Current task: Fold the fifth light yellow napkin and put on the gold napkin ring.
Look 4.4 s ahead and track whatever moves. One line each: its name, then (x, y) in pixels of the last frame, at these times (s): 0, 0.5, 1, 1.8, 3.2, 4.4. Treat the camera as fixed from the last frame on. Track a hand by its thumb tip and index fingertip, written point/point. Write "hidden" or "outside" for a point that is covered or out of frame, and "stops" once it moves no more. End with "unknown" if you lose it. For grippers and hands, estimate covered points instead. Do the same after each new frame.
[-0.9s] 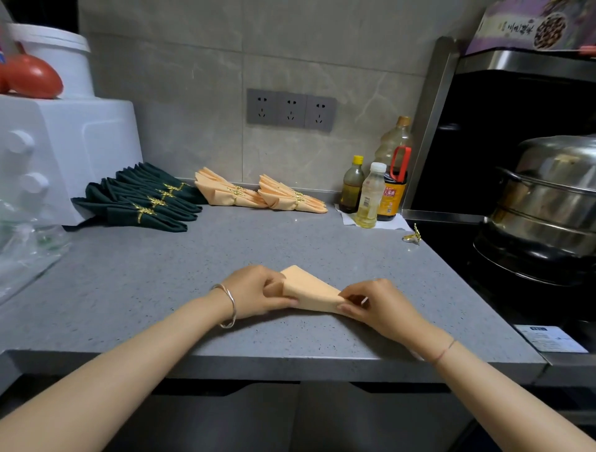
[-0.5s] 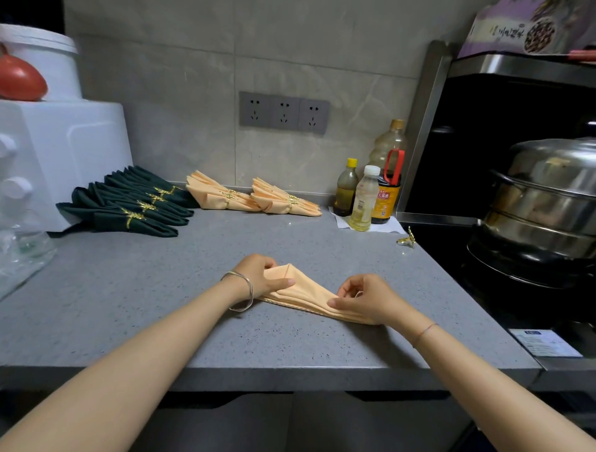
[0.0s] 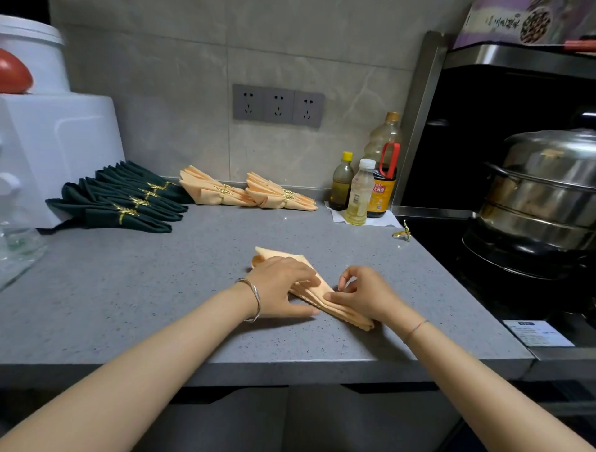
light yellow cloth napkin: (314, 290) (341, 252) (334, 241) (325, 240) (299, 238) (206, 199)
gold leaf napkin ring: (402, 232) (402, 232) (404, 231) (359, 237) (319, 239) (218, 200)
left hand: (321, 307)/(320, 278) (344, 258)/(342, 250) (344, 240)/(343, 231) (333, 239)/(332, 233) (292, 234)/(290, 209) (217, 239)/(211, 224)
right hand: (321, 294)/(338, 291) (384, 257)/(374, 254) (390, 235)/(408, 222) (351, 253)/(351, 230) (317, 256)/(316, 233) (212, 208)/(218, 192)

